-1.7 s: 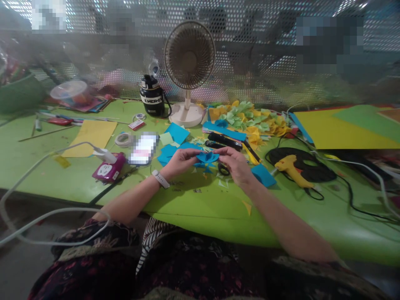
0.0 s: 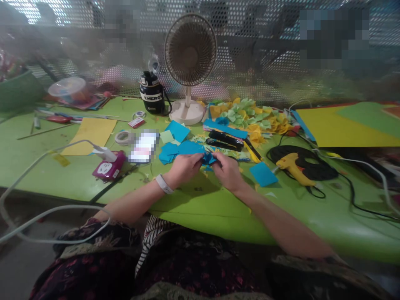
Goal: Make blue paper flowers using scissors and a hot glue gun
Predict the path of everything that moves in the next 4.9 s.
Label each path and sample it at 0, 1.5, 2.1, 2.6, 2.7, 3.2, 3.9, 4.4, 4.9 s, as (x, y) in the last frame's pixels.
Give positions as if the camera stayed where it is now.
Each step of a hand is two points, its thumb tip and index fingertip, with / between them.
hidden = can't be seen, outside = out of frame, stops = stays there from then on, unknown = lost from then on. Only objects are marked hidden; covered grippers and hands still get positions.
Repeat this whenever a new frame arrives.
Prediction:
left hand: (200, 159)/(202, 161) (214, 178)/(205, 148) (198, 165)/(207, 147) (205, 162)/(207, 154) (203, 161)/(206, 155) (202, 157)/(203, 154) stops
right hand: (212, 161)/(207, 159) (199, 181)/(197, 151) (209, 164)/(200, 152) (213, 157)/(209, 147) (212, 157)/(207, 147) (210, 157)/(208, 148) (212, 157)/(211, 150) (212, 157)/(213, 151) (212, 156)/(214, 153)

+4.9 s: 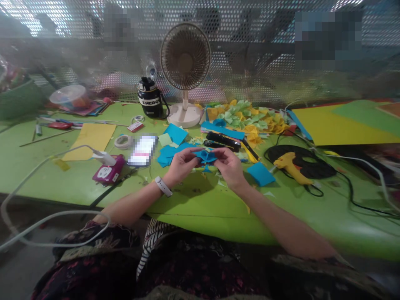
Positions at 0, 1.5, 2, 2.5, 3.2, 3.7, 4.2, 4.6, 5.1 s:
blue paper flower: (206, 157) (205, 171) stops
black-handled scissors: (219, 162) (219, 162) (219, 162) (219, 161) (243, 139) (279, 111) (280, 111) (274, 113) (250, 125)
blue paper square: (261, 174) (261, 174) (261, 174) (261, 174) (261, 174) (261, 174) (261, 174) (263, 178) (223, 143)
left hand: (202, 159)/(203, 153) (168, 137)/(170, 136) (173, 146)/(173, 146) (170, 144)/(171, 144) (175, 144)/(175, 144) (176, 144)/(176, 144) (235, 167)/(238, 159) (258, 170)/(260, 173) (219, 146)/(211, 133)
right hand: (209, 158)/(211, 154) (228, 153)/(225, 152) (253, 154)/(251, 155) (227, 168)/(227, 163) (242, 147)/(246, 141) (267, 124)/(266, 127) (271, 118)/(266, 124) (265, 119)/(263, 125) (238, 133)/(242, 135)

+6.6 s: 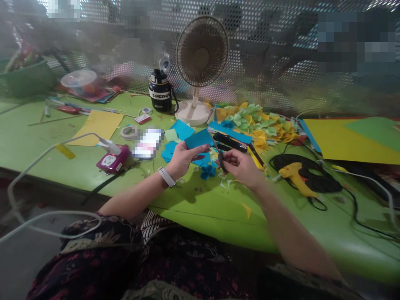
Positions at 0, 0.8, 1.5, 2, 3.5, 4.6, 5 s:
left hand: (209, 145)/(204, 145) (204, 141)/(201, 140) (205, 141)/(201, 142) (205, 141)/(201, 141) (206, 141)/(201, 142) (199, 135)/(196, 136) (201, 137)/(197, 139)

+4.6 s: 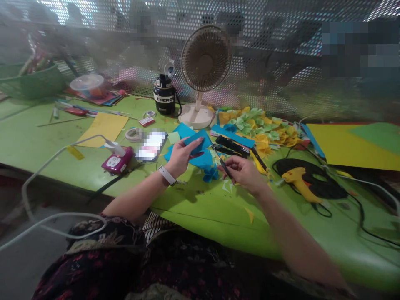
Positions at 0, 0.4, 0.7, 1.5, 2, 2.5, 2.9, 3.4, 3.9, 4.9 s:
black-handled scissors: (221, 160) (221, 160) (221, 160) (221, 160) (221, 160) (219, 161) (218, 162) (218, 161) (221, 161) (233, 161)
blue paper square: (198, 142) (199, 142) (199, 143) (199, 144) (200, 145) (201, 151) stops
right hand: (215, 168)/(223, 169) (215, 168)/(223, 170) (215, 168)/(224, 170) (215, 168)/(224, 170) (215, 167)/(224, 170) (215, 168)/(223, 172) (214, 168)/(221, 171) (215, 167)/(221, 172) (223, 163)/(221, 174) (235, 166)/(241, 168)

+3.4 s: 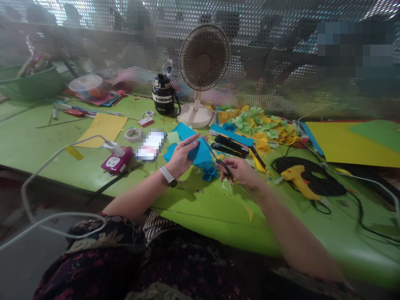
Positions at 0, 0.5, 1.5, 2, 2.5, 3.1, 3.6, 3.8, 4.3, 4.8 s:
black-handled scissors: (217, 160) (220, 160) (233, 160) stops
blue paper square: (201, 152) (201, 153) (201, 152) (202, 153) (203, 156) (201, 155) (203, 157) (203, 158) (204, 161) (204, 157)
left hand: (198, 142)/(199, 133) (198, 143)/(199, 134) (198, 144)/(199, 136) (202, 146)/(203, 138) (206, 150)/(208, 142) (203, 153)/(205, 147) (210, 157)/(210, 152) (210, 158)/(211, 156) (211, 160)/(211, 160) (210, 160)/(211, 161)
right hand: (214, 166)/(221, 171) (222, 162)/(220, 172) (235, 165)/(240, 166) (234, 155)/(235, 159) (214, 161)/(215, 164) (222, 158)/(219, 161) (222, 159)/(221, 160) (221, 159)/(221, 161) (221, 159)/(222, 163) (225, 156)/(225, 157)

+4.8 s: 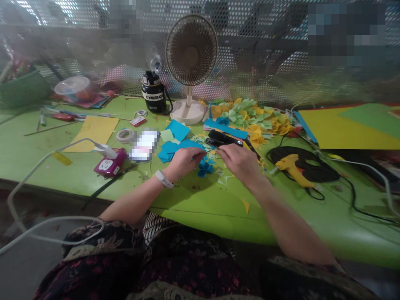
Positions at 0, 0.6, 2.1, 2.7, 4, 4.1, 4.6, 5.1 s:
blue paper square: (198, 153) (199, 153) (201, 156) (212, 155) (207, 151) (206, 148) (204, 144) (204, 145)
yellow hot glue gun: (292, 167) (292, 167) (292, 167) (292, 167) (303, 140) (287, 138) (227, 164) (227, 163)
thin blue pen: (214, 149) (236, 160) hidden hidden hidden hidden hidden hidden
left hand: (204, 155)/(206, 157) (205, 150)/(203, 150) (210, 164)/(210, 151) (210, 159)/(204, 156) (209, 155)/(202, 152) (207, 152)/(200, 151) stops
right hand: (218, 151)/(219, 151) (243, 158)/(239, 156) (219, 159)/(222, 158) (219, 159)/(220, 159) (287, 147)/(286, 148) (267, 144)/(268, 146) (216, 169)/(227, 172) (216, 168)/(228, 173)

